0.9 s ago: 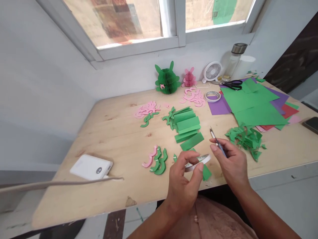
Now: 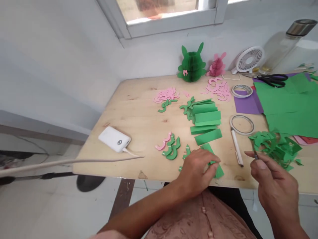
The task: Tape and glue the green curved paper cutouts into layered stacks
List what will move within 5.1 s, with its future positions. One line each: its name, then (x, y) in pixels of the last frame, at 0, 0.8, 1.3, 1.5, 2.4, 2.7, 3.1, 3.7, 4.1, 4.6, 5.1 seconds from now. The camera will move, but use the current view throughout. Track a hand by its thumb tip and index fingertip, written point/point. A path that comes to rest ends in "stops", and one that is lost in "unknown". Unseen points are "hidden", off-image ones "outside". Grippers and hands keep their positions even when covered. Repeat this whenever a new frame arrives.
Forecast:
blue-handled thread snips: (256, 157) (195, 166) (194, 166) (194, 165) (228, 158) (254, 147) (249, 142) (244, 146) stops
small white tape piece: hidden (178, 154) (180, 156) (180, 156) (180, 157) (182, 167) (179, 169) (183, 176) (188, 178) stops
left hand: (218, 163)/(223, 164) (177, 156)/(181, 154) (179, 155)/(183, 157) (179, 155)/(183, 157) (180, 158)/(180, 160) (182, 167)/(181, 168) (179, 170)/(178, 172) (181, 177)/(182, 180) (180, 181)/(186, 181) (181, 183)/(189, 183) (185, 177)/(188, 180)
right hand: (247, 161)/(242, 154) (194, 171)/(196, 161) (194, 170)/(194, 161) (194, 169)/(194, 160) (224, 163)/(227, 156) (247, 148)/(253, 144) (245, 142)/(252, 137) (191, 176)/(188, 179) (189, 176)/(188, 183) (190, 177)/(190, 181) (190, 178)/(189, 180)

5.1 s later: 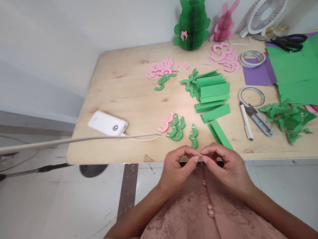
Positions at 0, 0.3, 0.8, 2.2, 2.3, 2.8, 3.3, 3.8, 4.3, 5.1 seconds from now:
green curved paper cutout: (194, 138) (194, 138) (194, 138) (195, 137) (195, 136) (195, 139) (198, 143) stops
small white tape piece: (201, 156) (200, 156) (199, 156) (204, 146) (203, 146) (203, 144) (200, 142) (202, 143) (207, 142) (205, 145)
left hand: (198, 156)/(200, 158) (198, 157)/(201, 159) (196, 157)/(200, 157) (197, 149)/(196, 137) (194, 147)/(195, 137) (187, 146)/(192, 144) (191, 150)/(194, 148) (190, 151)/(194, 152) (190, 149)/(192, 150) (201, 142)/(201, 140)
right hand: (203, 156)/(201, 159) (204, 157)/(203, 162) (204, 157)/(202, 163) (206, 148)/(206, 151) (206, 149)/(206, 152) (205, 147)/(205, 149) (202, 143)/(202, 145) (203, 144)/(204, 147) (208, 142)/(209, 146) (205, 144)/(206, 146)

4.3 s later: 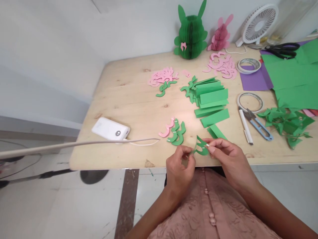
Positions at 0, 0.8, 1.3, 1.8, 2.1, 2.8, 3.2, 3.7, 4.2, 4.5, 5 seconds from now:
left hand: (190, 154)/(192, 155) (201, 147)/(201, 145) (199, 144)/(194, 140) (199, 144)/(193, 140) (197, 143)/(193, 139) (197, 144)/(193, 140) (201, 146)/(196, 142) (201, 149)/(200, 144) (206, 147)/(204, 144) stops

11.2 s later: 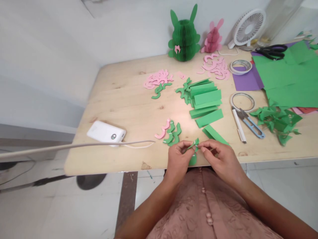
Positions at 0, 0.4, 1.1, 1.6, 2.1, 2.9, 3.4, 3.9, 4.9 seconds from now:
right hand: (202, 149)/(197, 150) (203, 149)/(196, 150) (204, 148)/(197, 150) (204, 148)/(197, 150) (204, 149)/(197, 151) (204, 147)/(199, 147) (201, 148)/(201, 151) (201, 148)/(201, 151) (205, 144)/(205, 153)

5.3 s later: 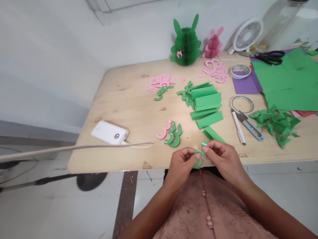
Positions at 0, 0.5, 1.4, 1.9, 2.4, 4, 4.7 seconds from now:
green curved paper cutout: (200, 155) (199, 156) (189, 149) (183, 145) (163, 131) (165, 127) (167, 126)
left hand: (204, 154)/(201, 158) (203, 160)/(200, 164) (185, 154)/(183, 148) (176, 152)/(174, 146) (157, 138)/(155, 132) (159, 137)/(162, 132) (160, 139)/(164, 133)
right hand: (202, 146)/(205, 154) (203, 142)/(206, 152) (193, 136)/(196, 147) (186, 135)/(190, 144) (185, 138)/(184, 137) (258, 149)/(253, 145) (256, 146)/(253, 140)

